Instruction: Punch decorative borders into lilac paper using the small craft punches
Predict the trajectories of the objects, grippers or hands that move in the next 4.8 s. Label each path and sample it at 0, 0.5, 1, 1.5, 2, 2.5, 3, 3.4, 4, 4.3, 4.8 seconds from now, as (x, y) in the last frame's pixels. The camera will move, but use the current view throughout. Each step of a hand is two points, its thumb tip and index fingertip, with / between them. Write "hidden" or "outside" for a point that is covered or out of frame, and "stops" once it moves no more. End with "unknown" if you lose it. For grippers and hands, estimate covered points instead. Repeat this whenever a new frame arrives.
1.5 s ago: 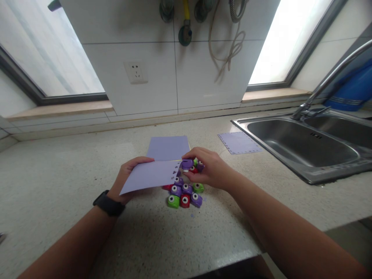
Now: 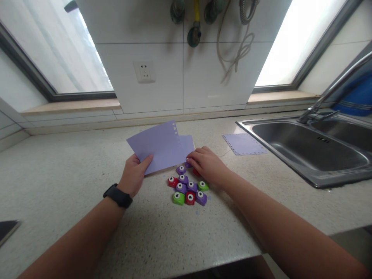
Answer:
right hand: (187, 160)/(188, 162) (189, 161)/(187, 159) (195, 155)/(189, 154) (194, 157)/(188, 154) (196, 155)/(188, 150) (197, 164)/(190, 155) (196, 163)/(190, 156) (200, 152)/(195, 147) (198, 155)/(194, 150) (197, 156)/(192, 154) (196, 158)/(191, 156)

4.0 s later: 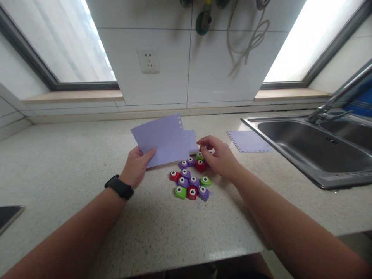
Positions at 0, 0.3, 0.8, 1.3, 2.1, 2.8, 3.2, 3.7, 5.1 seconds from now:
small purple craft punch: (184, 182) (184, 182) (184, 182) (183, 181) (183, 174) (185, 175) (201, 139) (211, 135) (200, 142)
right hand: (202, 150)/(198, 145) (201, 151)/(196, 148) (200, 153)/(195, 151) (185, 180)/(183, 179) (186, 177)/(183, 173) (191, 180)/(185, 174) (207, 139)/(208, 134) (212, 134)/(218, 130) (201, 143)/(200, 140)

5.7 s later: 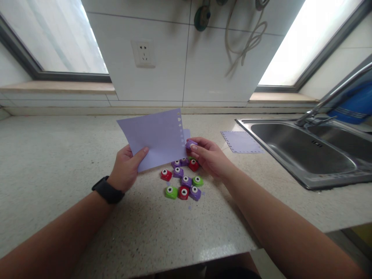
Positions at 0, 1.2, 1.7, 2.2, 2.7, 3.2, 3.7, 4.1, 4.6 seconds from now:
small purple craft punch: (191, 145) (189, 154) (187, 155) (187, 157) (187, 157) (187, 156) (188, 156) (188, 159) (192, 162)
right hand: (191, 147)/(189, 142) (184, 159)/(184, 152) (184, 161)/(183, 154) (183, 162)/(184, 156) (183, 162)/(183, 155) (183, 162)/(184, 156) (183, 162)/(184, 157) (184, 165)/(186, 157) (187, 171)/(194, 161)

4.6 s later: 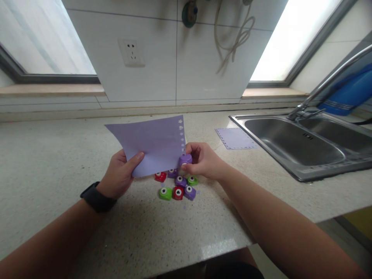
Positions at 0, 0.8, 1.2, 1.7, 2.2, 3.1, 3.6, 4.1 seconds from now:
lilac paper sheet with one punched edge: (151, 145) (150, 143) (149, 158) (151, 160) (143, 156) (146, 140) (147, 137) (145, 135)
small purple craft punch: (185, 161) (187, 163) (188, 166) (188, 166) (186, 166) (189, 146) (188, 144) (187, 143)
left hand: (143, 153)/(146, 147) (144, 155)/(145, 148) (142, 159)/(145, 154) (142, 161)/(145, 158) (144, 159)/(148, 156) (141, 149)/(140, 147) (141, 148)/(141, 145) (140, 147)/(139, 143)
right hand: (179, 170)/(187, 160) (182, 174)/(187, 162) (188, 174)/(192, 167) (187, 173)/(190, 167) (187, 173)/(188, 166) (188, 147)/(190, 144) (190, 141)/(186, 143) (189, 140)/(185, 141)

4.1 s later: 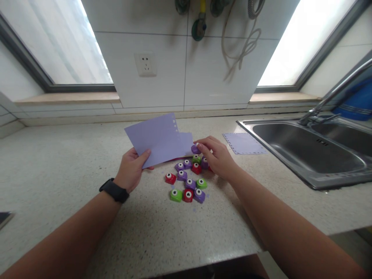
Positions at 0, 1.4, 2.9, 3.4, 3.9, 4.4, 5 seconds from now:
small purple craft punch: (196, 148) (200, 155) (205, 174) stops
right hand: (199, 145)/(194, 146) (201, 149)/(202, 157) (204, 163)/(203, 166) (211, 166)/(208, 150) (207, 160)/(205, 155) (211, 148)/(209, 151) (196, 170)/(187, 163)

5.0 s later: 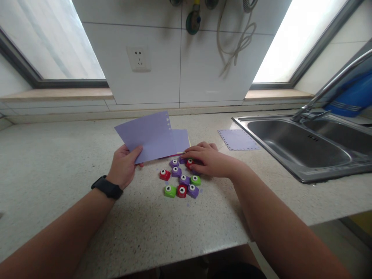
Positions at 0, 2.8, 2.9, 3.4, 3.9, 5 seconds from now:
lilac paper sheet with one punched edge: (148, 137) (138, 146) (138, 147) (142, 146) stops
left hand: (145, 146)/(142, 144) (132, 160)/(132, 155) (132, 159)/(133, 154) (136, 157)/(136, 155) stops

